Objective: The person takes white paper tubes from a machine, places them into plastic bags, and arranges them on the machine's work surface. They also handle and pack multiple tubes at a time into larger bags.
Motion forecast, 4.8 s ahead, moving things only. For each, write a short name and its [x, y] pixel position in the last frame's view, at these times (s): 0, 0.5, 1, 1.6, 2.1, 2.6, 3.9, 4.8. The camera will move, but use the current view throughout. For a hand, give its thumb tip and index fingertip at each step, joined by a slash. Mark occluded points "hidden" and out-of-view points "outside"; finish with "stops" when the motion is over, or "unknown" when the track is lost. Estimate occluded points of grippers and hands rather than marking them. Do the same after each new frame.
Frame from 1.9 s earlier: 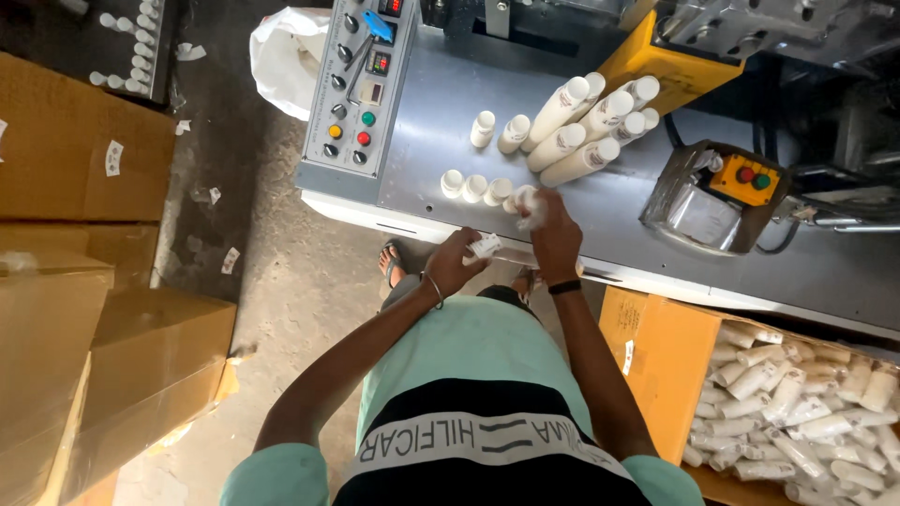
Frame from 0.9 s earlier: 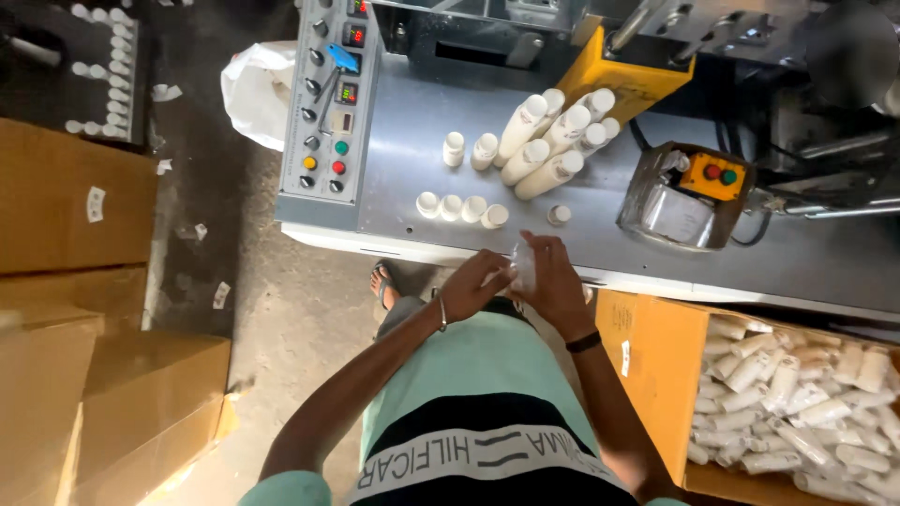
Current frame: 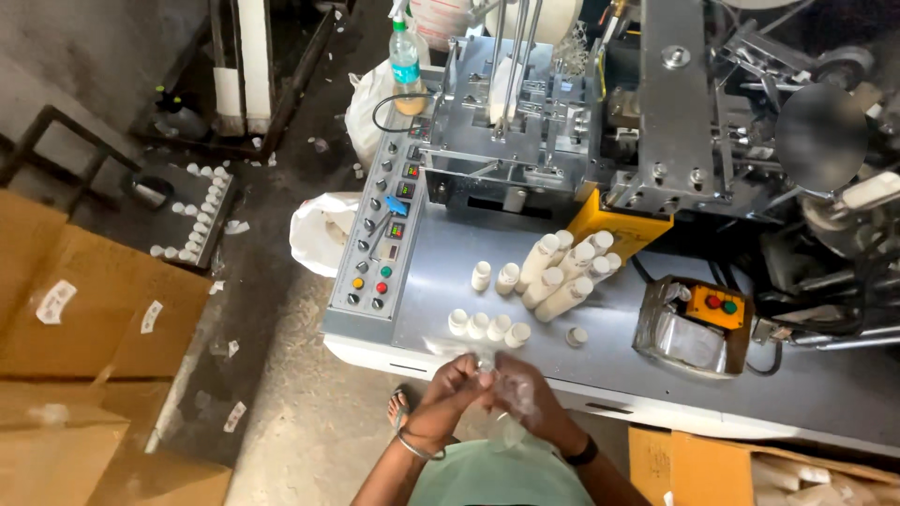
short white paper cup stack: [516, 336] [516, 336] [518, 353] [485, 406] [522, 375] [609, 426] hidden hidden
short white paper cup stack: [498, 329] [498, 329] [498, 329] [498, 329] [498, 329] [498, 329] [498, 329] [490, 413]
clear plastic bag: [495, 377] [507, 412] [509, 358] [483, 406] [518, 379] [597, 430] hidden hidden
left hand: [491, 384]/[479, 388] [503, 394]/[508, 387] [507, 391]/[517, 373] [496, 387]/[503, 373] [507, 364]/[509, 358] [561, 434]/[565, 426] [494, 413]/[500, 406] [475, 407]/[478, 378]
right hand: [491, 399]/[505, 360] [510, 419]/[504, 391] [533, 369]/[528, 345] [474, 409]/[477, 398] [500, 386]/[521, 345] [586, 442]/[604, 404] [514, 417]/[500, 409] [488, 419]/[485, 396]

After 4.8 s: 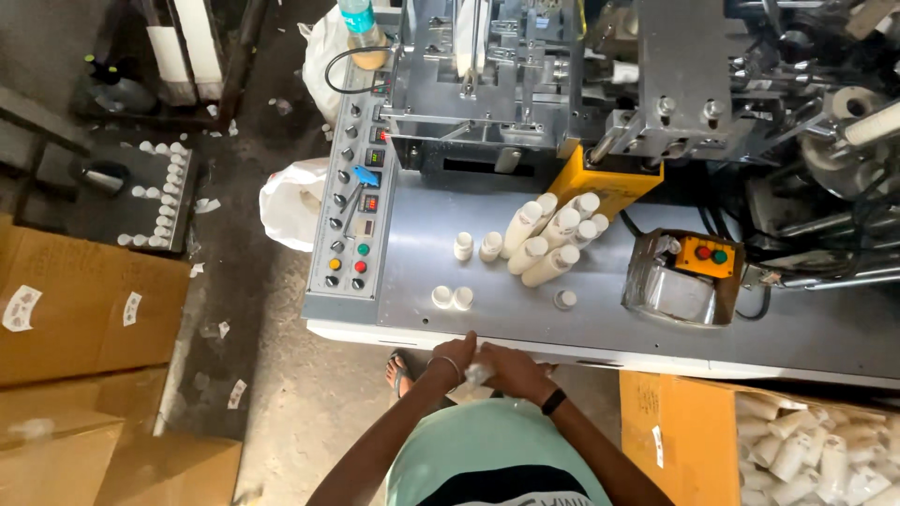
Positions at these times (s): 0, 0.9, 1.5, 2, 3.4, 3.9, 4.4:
short white paper cup stack: [478, 374] [495, 373] [576, 391] hidden hidden hidden hidden
clear plastic bag: [478, 374] [496, 372] [572, 391] hidden hidden hidden hidden
clear plastic bag: hidden hidden hidden [470, 333] [472, 338] [480, 379] [473, 316]
left hand: [464, 366]/[466, 338] [478, 332]/[476, 330] [539, 386]/[539, 377] [416, 298]/[407, 312] [448, 340]/[436, 340] [476, 367]/[472, 363] [456, 330]/[458, 325]
right hand: [475, 381]/[472, 358] [480, 347]/[489, 317] [559, 407]/[577, 372] [534, 379]/[528, 355] [476, 348]/[475, 349] [493, 377]/[495, 377] [489, 303]/[474, 296]

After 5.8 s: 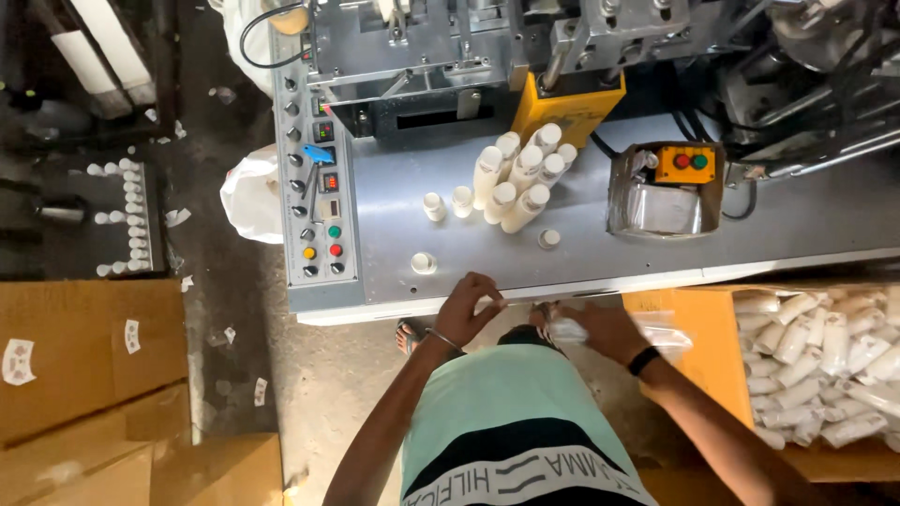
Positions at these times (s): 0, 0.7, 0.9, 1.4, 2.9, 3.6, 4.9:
short white paper cup stack: [435, 208] [454, 228] [464, 253] [431, 274] [460, 273] stops
small stack of white paper cups: [548, 239] [538, 258] [492, 252] [468, 268] hidden hidden hidden
left hand: [499, 306]/[497, 298] [464, 237]/[454, 221] [468, 272]/[463, 229] [442, 300]/[421, 250] [455, 291]/[429, 270] [451, 302]/[436, 288] [435, 320]/[421, 323]
right hand: [582, 339]/[559, 311] [532, 267]/[542, 245] [483, 265]/[487, 245] [466, 281]/[465, 255] [528, 217]/[549, 192] [481, 295]/[471, 272] [462, 320]/[463, 310]

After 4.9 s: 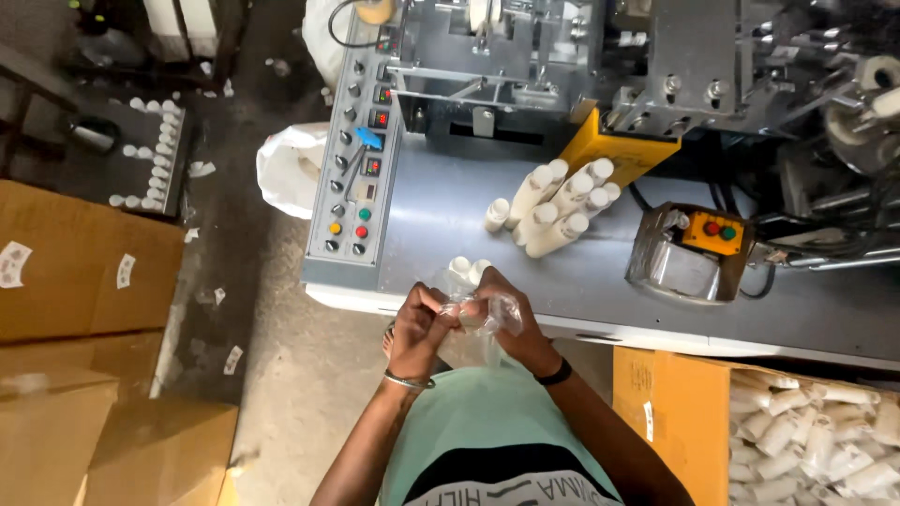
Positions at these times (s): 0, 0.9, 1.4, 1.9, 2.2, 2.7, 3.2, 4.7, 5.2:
short white paper cup stack: [481, 271] [480, 281] [483, 321] [492, 307] [501, 328] [745, 428] hidden hidden hidden
tall white paper cup stack: [557, 236] [557, 236] [557, 236] [557, 236] [557, 236] [557, 236] [559, 243] [545, 300] [516, 274]
clear plastic bag: [475, 306] [488, 285] [483, 321] [496, 299] [504, 320] [730, 423] hidden hidden hidden
left hand: [455, 311]/[441, 310] [476, 306]/[485, 288] [466, 336]/[465, 303] [486, 298]/[490, 282] [497, 304]/[504, 291] [497, 351]/[502, 340] [481, 314]/[467, 312] [497, 325]/[491, 326] [490, 312]/[482, 317]
right hand: [477, 319]/[480, 310] [499, 275]/[484, 259] [492, 341]/[496, 325] [506, 287]/[499, 268] [501, 307]/[503, 279] [665, 400]/[669, 394] [534, 262]/[569, 242] [528, 314]/[541, 302] [507, 282]/[523, 262]

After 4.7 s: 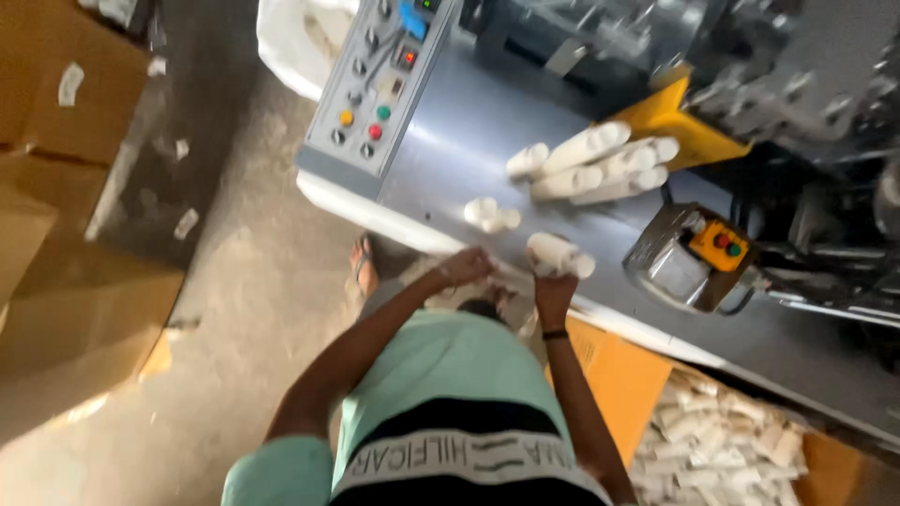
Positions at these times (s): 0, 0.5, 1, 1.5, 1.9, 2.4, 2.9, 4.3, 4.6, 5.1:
tall white paper cup stack: [560, 256] [548, 226] [530, 228] [525, 224] [579, 231] [581, 237] [538, 230] [543, 243] [543, 243] [505, 227]
clear plastic bag: hidden hidden hidden hidden hidden hidden hidden [505, 269] [384, 185] [399, 217]
left hand: [494, 266]/[486, 264] [492, 252]/[480, 254] [482, 251]/[471, 254] [479, 248]/[468, 249] [479, 249]/[468, 250] [466, 235]/[448, 221] [479, 232]/[465, 191] [508, 260]/[487, 260] [377, 184]/[371, 181] [404, 216]/[394, 219]
right hand: [535, 264]/[551, 255] [526, 228]/[548, 210] [528, 234]/[546, 194] [520, 232]/[525, 200] [562, 223]/[591, 207] [566, 236]/[591, 226] [530, 243]/[543, 217] [507, 284]/[511, 257] [538, 277]/[540, 276] [499, 228]/[500, 215]

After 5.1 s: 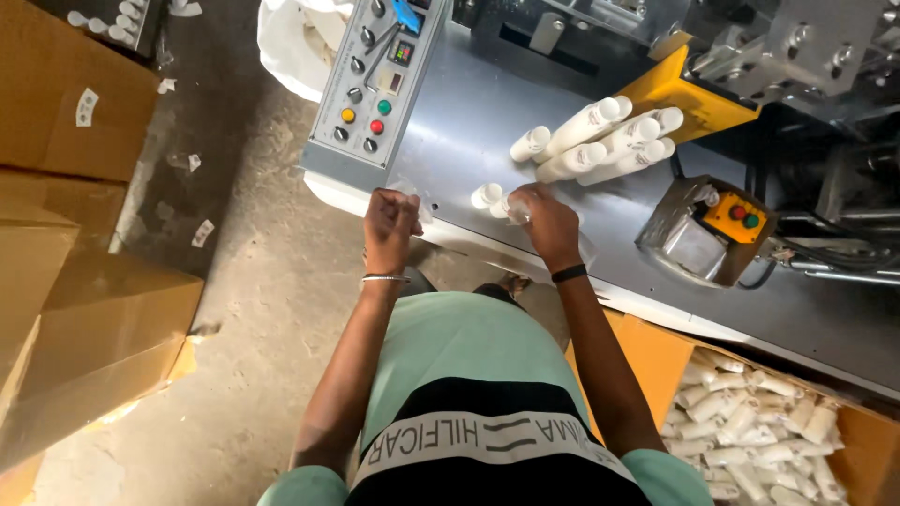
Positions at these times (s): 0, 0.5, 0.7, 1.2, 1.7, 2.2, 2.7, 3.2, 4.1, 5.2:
tall white paper cup stack: [517, 209] [521, 209] [520, 207] [524, 205] [541, 211] [540, 212] [532, 214] stops
small stack of white paper cups: [583, 220] [583, 220] [583, 220] [583, 220] [574, 207] [580, 211] [585, 214] [592, 218] [597, 233] [597, 233]
clear plastic bag: [409, 200] [428, 205] [433, 203] [441, 202] [449, 209] [453, 211] [448, 213] [444, 211] [449, 216] [445, 220]
left hand: [414, 198]/[404, 202] [438, 201]/[428, 205] [441, 201]/[432, 205] [448, 208]/[441, 210] [448, 211]/[443, 211] [453, 213]/[449, 214] [450, 214]/[444, 216] stops
right hand: [511, 213]/[513, 199] [513, 209]/[520, 198] [515, 214]/[526, 192] [514, 213]/[529, 188] [569, 204]/[592, 202] [536, 219]/[565, 208] [579, 211]/[607, 209] [584, 213]/[607, 212] [549, 228]/[585, 203] [523, 222]/[545, 201]

